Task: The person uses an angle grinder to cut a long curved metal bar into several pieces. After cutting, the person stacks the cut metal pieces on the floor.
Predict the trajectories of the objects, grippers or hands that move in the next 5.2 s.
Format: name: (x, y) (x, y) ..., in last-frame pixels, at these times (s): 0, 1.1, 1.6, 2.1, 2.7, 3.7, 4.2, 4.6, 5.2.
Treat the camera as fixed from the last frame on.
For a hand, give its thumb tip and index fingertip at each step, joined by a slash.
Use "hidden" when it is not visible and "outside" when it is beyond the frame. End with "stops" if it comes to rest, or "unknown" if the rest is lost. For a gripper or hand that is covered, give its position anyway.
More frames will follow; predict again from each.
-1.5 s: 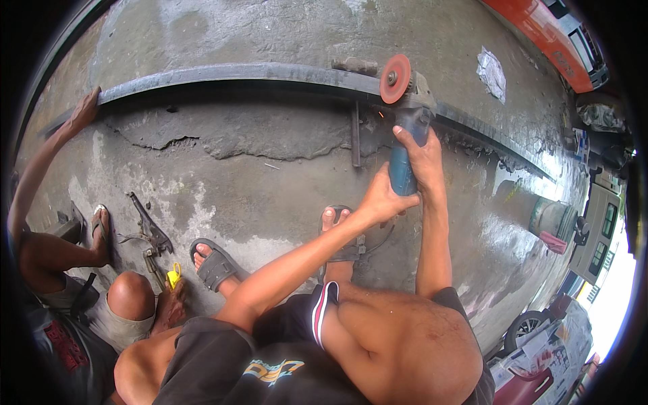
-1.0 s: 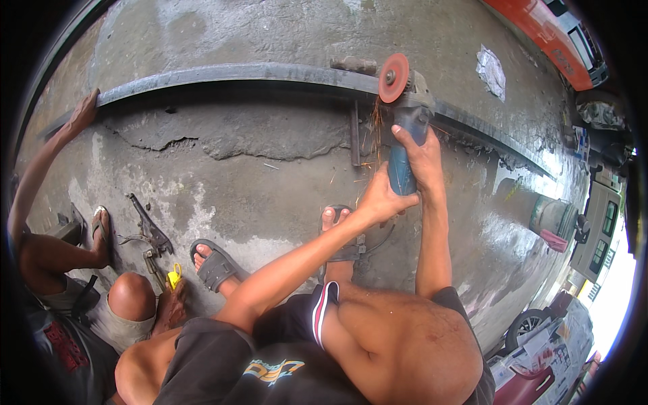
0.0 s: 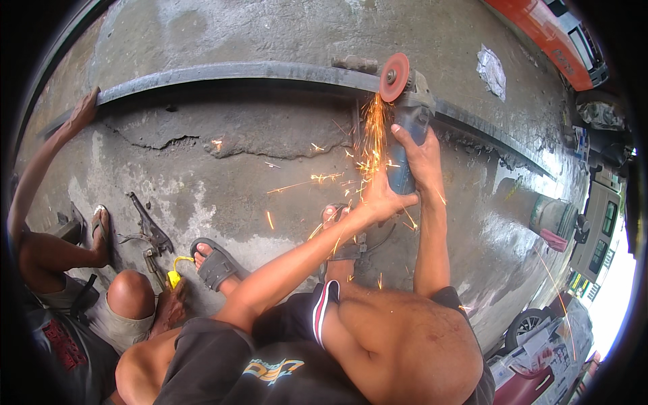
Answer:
left hand: (414, 198)/(404, 173) (413, 200)/(405, 178) (412, 200)/(404, 179) (412, 200)/(405, 182) (411, 203)/(406, 183) (411, 203)/(403, 186) (414, 202)/(404, 180) (410, 197)/(399, 170) (413, 204)/(408, 182)

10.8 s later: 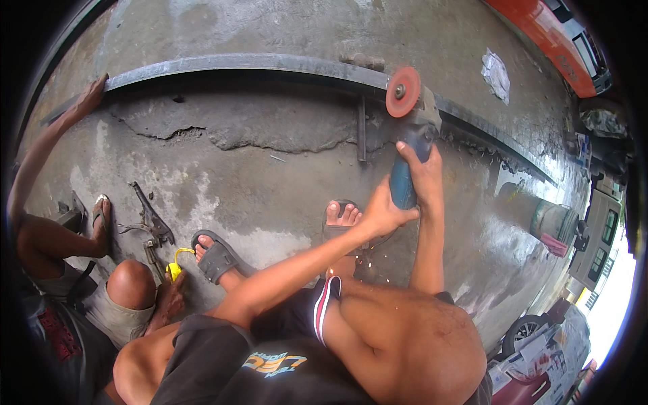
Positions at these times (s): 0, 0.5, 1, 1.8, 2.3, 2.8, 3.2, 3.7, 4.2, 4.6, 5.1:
blue angle grinder with red disc: (412, 137) (414, 138) (412, 133) (415, 126) stops
left hand: (417, 213)/(404, 182) (419, 215)/(405, 184) (420, 208)/(405, 179) (420, 201)/(415, 182) stops
right hand: (400, 144)/(410, 141) (404, 145)/(411, 143) (402, 139)/(409, 137) (402, 130)/(410, 129) stops

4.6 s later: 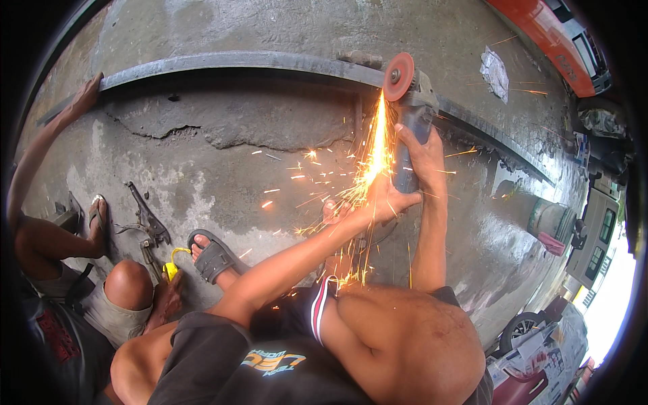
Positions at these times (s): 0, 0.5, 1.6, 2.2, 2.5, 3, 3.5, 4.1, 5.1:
blue angle grinder with red disc: (412, 120) (412, 120) (410, 121) (411, 124) (409, 122) (409, 127) (420, 142) (416, 180) (407, 184)
left hand: (415, 198)/(410, 183) (416, 196)/(410, 179) (418, 199)/(412, 185) (417, 200)/(409, 177) (417, 199)/(408, 172) (417, 201)/(408, 173) (411, 214)/(397, 177) (395, 244)/(380, 202) (390, 245)/(372, 203)
right hand: (397, 125)/(405, 124) (397, 124)/(405, 122) (398, 128)/(406, 125) (397, 130)/(406, 128) (396, 130)/(404, 129) (395, 132)/(404, 130) (419, 143)/(416, 142) (440, 191)/(411, 182) (428, 194)/(399, 188)

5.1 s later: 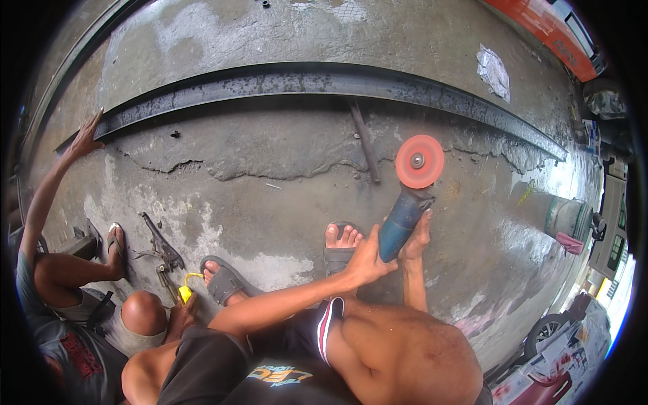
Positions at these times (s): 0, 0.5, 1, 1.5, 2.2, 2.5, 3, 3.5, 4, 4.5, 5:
blue angle grinder with red disc: (410, 202) (379, 207) (291, 240) (283, 245) (286, 241) (327, 239) (404, 287) (436, 361) (437, 382) outside hidden
black power cord with plug: hidden hidden hidden hidden hidden hidden (249, 331) (249, 331) (249, 331) (249, 331) (280, 373)
left hand: (395, 265)/(377, 224) (384, 272)/(364, 230) (346, 307)/(354, 284) (346, 292)/(355, 269) (363, 293)/(373, 279) (289, 206)/(297, 188) (178, 322)/(172, 305) outside outside outside (311, 383)/(321, 386)
right hand: (430, 212)/(402, 207) (377, 215)/(376, 204) (290, 257)/(291, 239) (287, 260)/(289, 252) (309, 268)/(305, 233) (339, 266)/(335, 223) (400, 309)/(412, 264) (418, 369)/(440, 331) (415, 374)/(433, 337) outside unknown

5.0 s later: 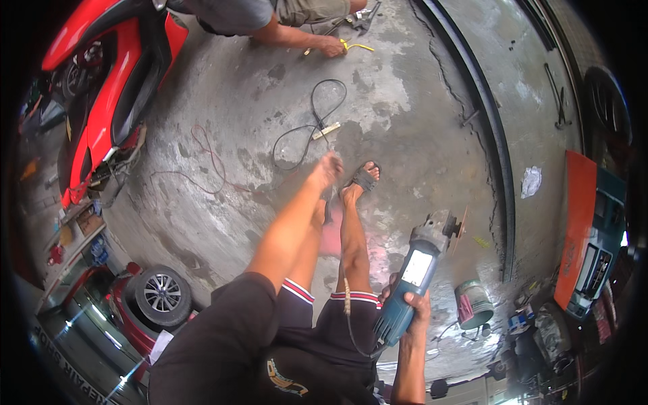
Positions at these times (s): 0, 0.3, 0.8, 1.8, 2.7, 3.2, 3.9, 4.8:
blue angle grinder with red disc: (417, 275) (353, 235) (181, 207) (231, 83) (218, 83) stops
black power cord with plug: (309, 130) (195, 147) (35, 267) (183, 155) (197, 158) (214, 155) (173, 156) (173, 156)
cream extension socket with red wire: (326, 131) (326, 131) (326, 131) (326, 131) (263, 123) (217, 115) (210, 117) (210, 117)
left hand: (329, 150)/(330, 159) (139, 178)/(145, 175) unknown
right hand: (406, 292)/(399, 273) (342, 249)/(350, 236) (179, 218)/(194, 206) (241, 94)/(253, 83) (245, 123)/(260, 112) (211, 123)/(223, 119) (262, 125)/(274, 124) (329, 178)/(337, 176)

